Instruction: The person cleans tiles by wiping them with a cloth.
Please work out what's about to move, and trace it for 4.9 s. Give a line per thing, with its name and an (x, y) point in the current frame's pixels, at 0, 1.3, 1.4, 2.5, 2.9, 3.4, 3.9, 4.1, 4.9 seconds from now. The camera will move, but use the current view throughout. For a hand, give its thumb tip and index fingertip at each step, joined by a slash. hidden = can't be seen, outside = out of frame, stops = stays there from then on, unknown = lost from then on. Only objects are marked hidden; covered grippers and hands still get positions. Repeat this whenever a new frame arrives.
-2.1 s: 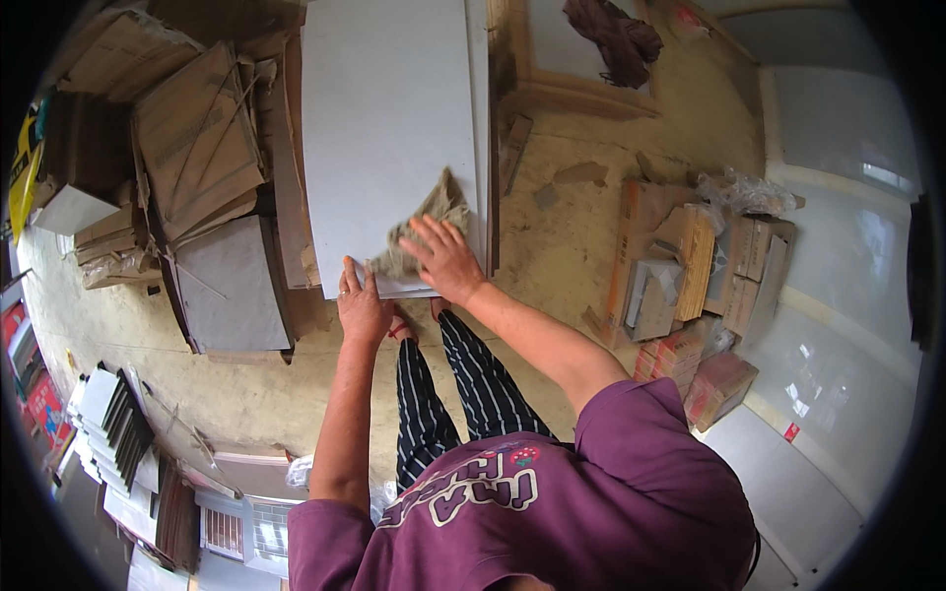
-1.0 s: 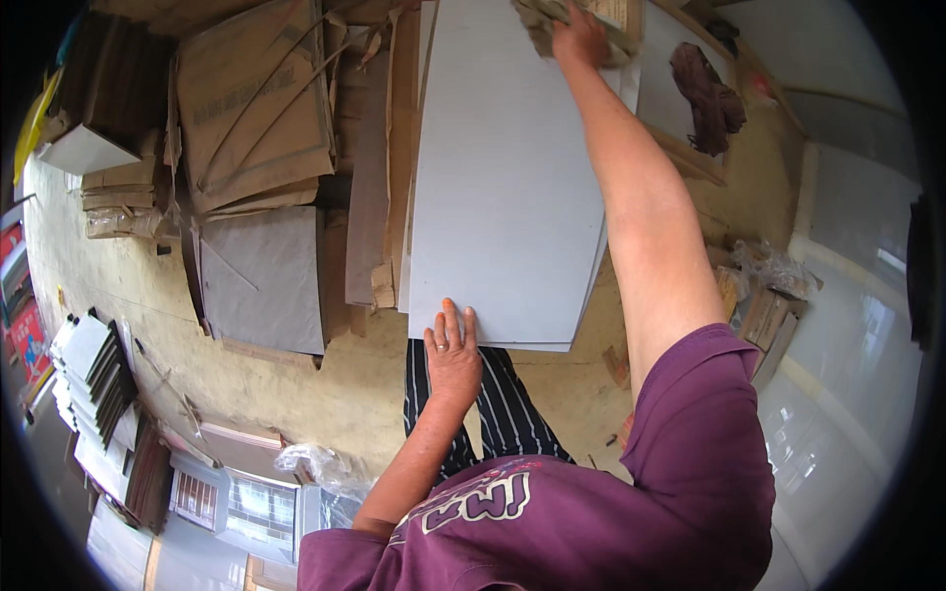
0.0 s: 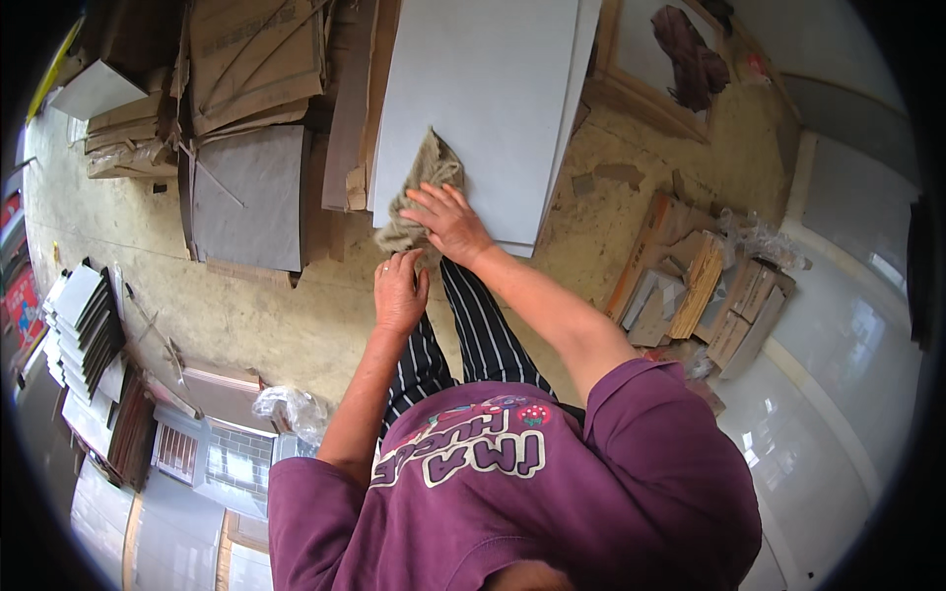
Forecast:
beige cleaning cloth: (423, 192) (506, 240) (508, 238) (491, 294) (487, 256) (478, 164) (462, 181) (464, 180) (456, 183)
left hand: (424, 273)/(420, 251) (459, 272)/(459, 254) (459, 272)/(458, 254) (487, 283)/(525, 287) (422, 277)/(434, 263) (379, 187)/(381, 174) (388, 250)/(372, 220) (425, 244)/(406, 200) (489, 233)/(484, 193)
right hand: (430, 231)/(406, 212) (576, 272)/(571, 237) (578, 275)/(574, 241) (541, 289)/(516, 282) (576, 278)/(572, 252) (584, 222)/(581, 208) (536, 297)/(540, 276) (545, 309)/(547, 292) (546, 326)/(544, 313)

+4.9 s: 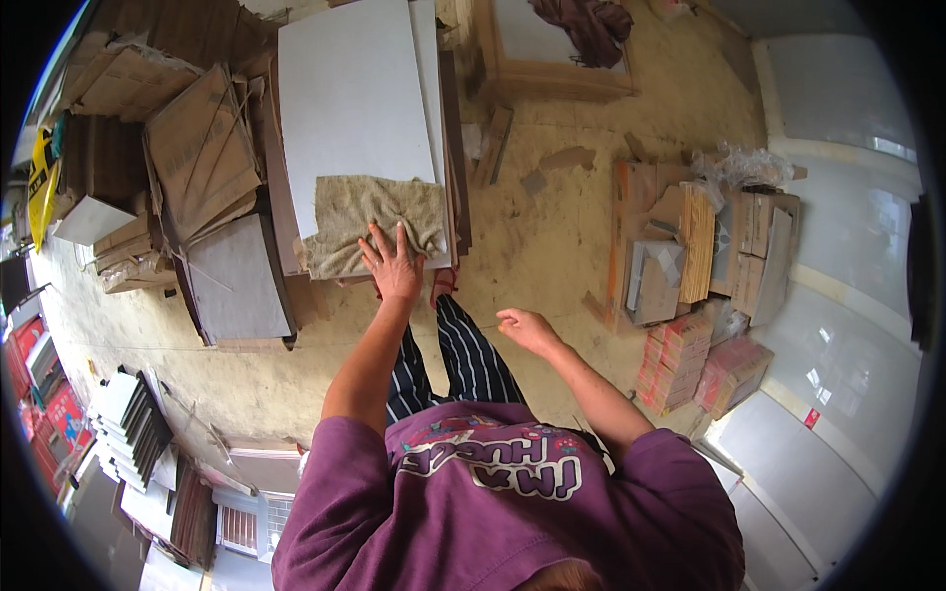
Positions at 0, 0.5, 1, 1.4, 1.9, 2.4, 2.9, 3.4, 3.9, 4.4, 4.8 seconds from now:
beige cleaning cloth: (377, 222) (380, 163) (378, 37) (307, 29) (356, 29) (409, 133) (407, 202) (365, 107) (327, 75) (313, 143) (387, 222)
left hand: (421, 256)/(400, 222) (424, 181)/(405, 148) (418, 50)/(404, 25) (340, 27)/(318, 15) (392, 34)/(389, 23) (431, 198)/(438, 183) (381, 205)/(384, 203) (385, 117)/(369, 79) (331, 50)/(318, 30) (323, 162)/(309, 138) (406, 262)/(397, 237)
right hand: (501, 327)/(500, 315) (497, 319)/(495, 309) (493, 331)/(496, 322) (487, 334)/(488, 325) (487, 318)/(489, 306) (486, 310)/(485, 299) (479, 302)/(478, 290) (465, 277)/(463, 267) (473, 288)/(472, 276) (478, 287)/(476, 276) (479, 292)/(481, 274)

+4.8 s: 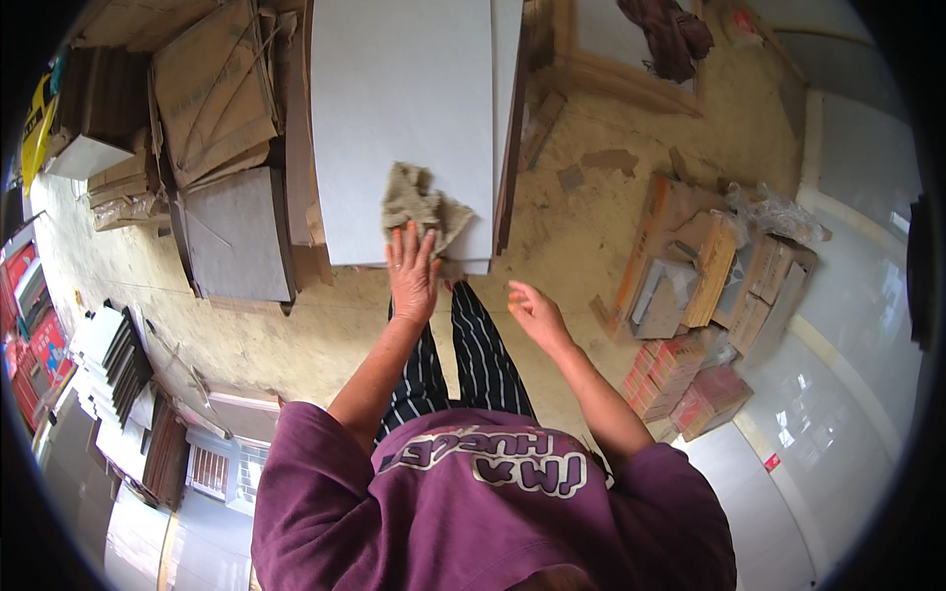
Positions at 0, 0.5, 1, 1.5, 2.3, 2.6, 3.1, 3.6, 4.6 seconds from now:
beige cleaning cloth: (423, 210) (544, 253) (606, 320) (658, 325) (716, 371) (677, 313) (661, 322) (661, 356) (500, 281)
left hand: (437, 259)/(433, 230) (569, 320)/(582, 299) (598, 372)/(622, 345) (636, 354)/(652, 337) (703, 372)/(707, 361) (657, 360)/(659, 345) (648, 373)/(655, 353) (629, 400)/(633, 380) (409, 309)/(408, 284)
right hand: (511, 304)/(514, 283) (594, 261)/(572, 263) (654, 318)/(650, 318) (714, 380)/(722, 371) (782, 344)/(784, 337) (757, 343)/(757, 335) (763, 346)/(767, 341) (746, 372)/(748, 368) (635, 313)/(644, 295)

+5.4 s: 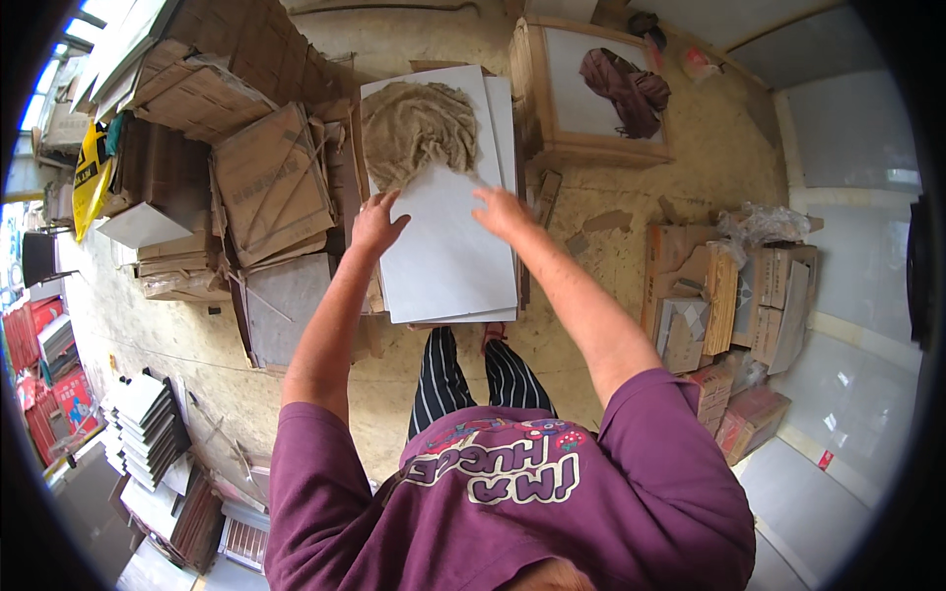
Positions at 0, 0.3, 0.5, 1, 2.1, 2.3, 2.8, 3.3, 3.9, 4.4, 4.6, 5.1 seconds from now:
beige cleaning cloth: (420, 130) (420, 130) (421, 128) (431, 121) (441, 147) (444, 199) (457, 231) (459, 148) (417, 112) (453, 162) (464, 231) (483, 271)
left hand: (407, 216)/(396, 187) (414, 188)/(395, 157) (409, 158)/(386, 131) (428, 107)/(404, 84) (440, 159)/(428, 137) (443, 224)/(431, 200) (440, 218)/(435, 210) (444, 255)/(426, 205) (450, 257)/(429, 209) (445, 252)/(423, 206) (442, 267)/(416, 231) (481, 359)/(457, 331)
right hand: (479, 213)/(479, 193) (474, 223)/(476, 193) (462, 181)/(460, 152) (450, 134)/(455, 103) (462, 162)/(452, 140) (468, 222)/(454, 202) (486, 230)/(477, 209) (449, 151)/(469, 124) (422, 110)/(404, 95) (453, 182)/(434, 167) (465, 262)/(447, 245) (497, 300)/(480, 289)

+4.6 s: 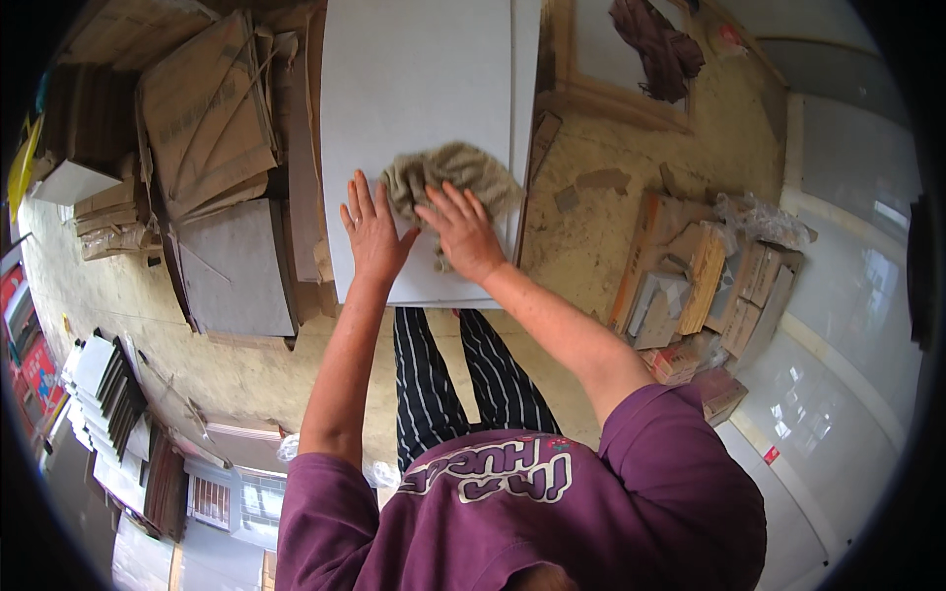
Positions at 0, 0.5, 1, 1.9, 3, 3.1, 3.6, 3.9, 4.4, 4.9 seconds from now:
beige cleaning cloth: (448, 189) (468, 241) (463, 196) (395, 278) (451, 377) (446, 393) (453, 433) (487, 484) (552, 492) (550, 503)
left hand: (413, 232)/(381, 184) (456, 351)/(429, 320) (437, 369)/(411, 343) (426, 364)/(404, 340) (447, 391)/(417, 372) (434, 397)/(407, 374) (436, 451)/(434, 423) (465, 500)/(475, 471) (513, 503)/(523, 484) (496, 507)/(495, 504)
right hand: (445, 229)/(422, 207) (480, 279)/(461, 265) (493, 194)/(470, 170) (417, 296)/(397, 298) (457, 367)/(441, 355) (447, 401)/(429, 388) (464, 431)/(468, 395) (506, 485)/(490, 454) (580, 491)/(592, 481) (579, 508)/(578, 501)

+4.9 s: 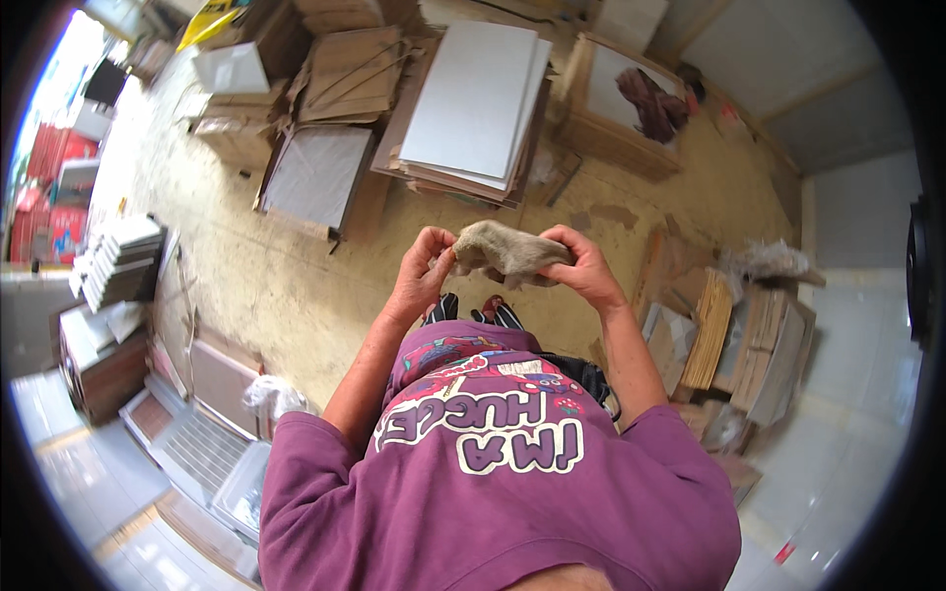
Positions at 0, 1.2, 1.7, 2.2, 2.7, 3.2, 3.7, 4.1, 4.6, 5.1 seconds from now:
beige cleaning cloth: (507, 253) (346, 334) (317, 366) (349, 378) (361, 410) (364, 479) (371, 547) (370, 530) (374, 528) (357, 558)
left hand: (454, 253)/(454, 247) (321, 351)/(311, 333) (309, 392)/(297, 382) (362, 405)/(344, 400) (389, 432)/(371, 434) (374, 501)/(373, 502) (370, 546)/(365, 543) (381, 561)/(374, 553) (395, 555)/(386, 545) (385, 572)/(381, 568)
right hand: (536, 267)/(534, 246) (384, 296)/(378, 287) (331, 327)/(310, 320) (337, 345)/(318, 345) (348, 378)/(324, 386) (354, 451)/(345, 450) (385, 501)/(361, 503) (384, 507)/(375, 520) (372, 515)/(367, 518) (351, 549)/(340, 544)

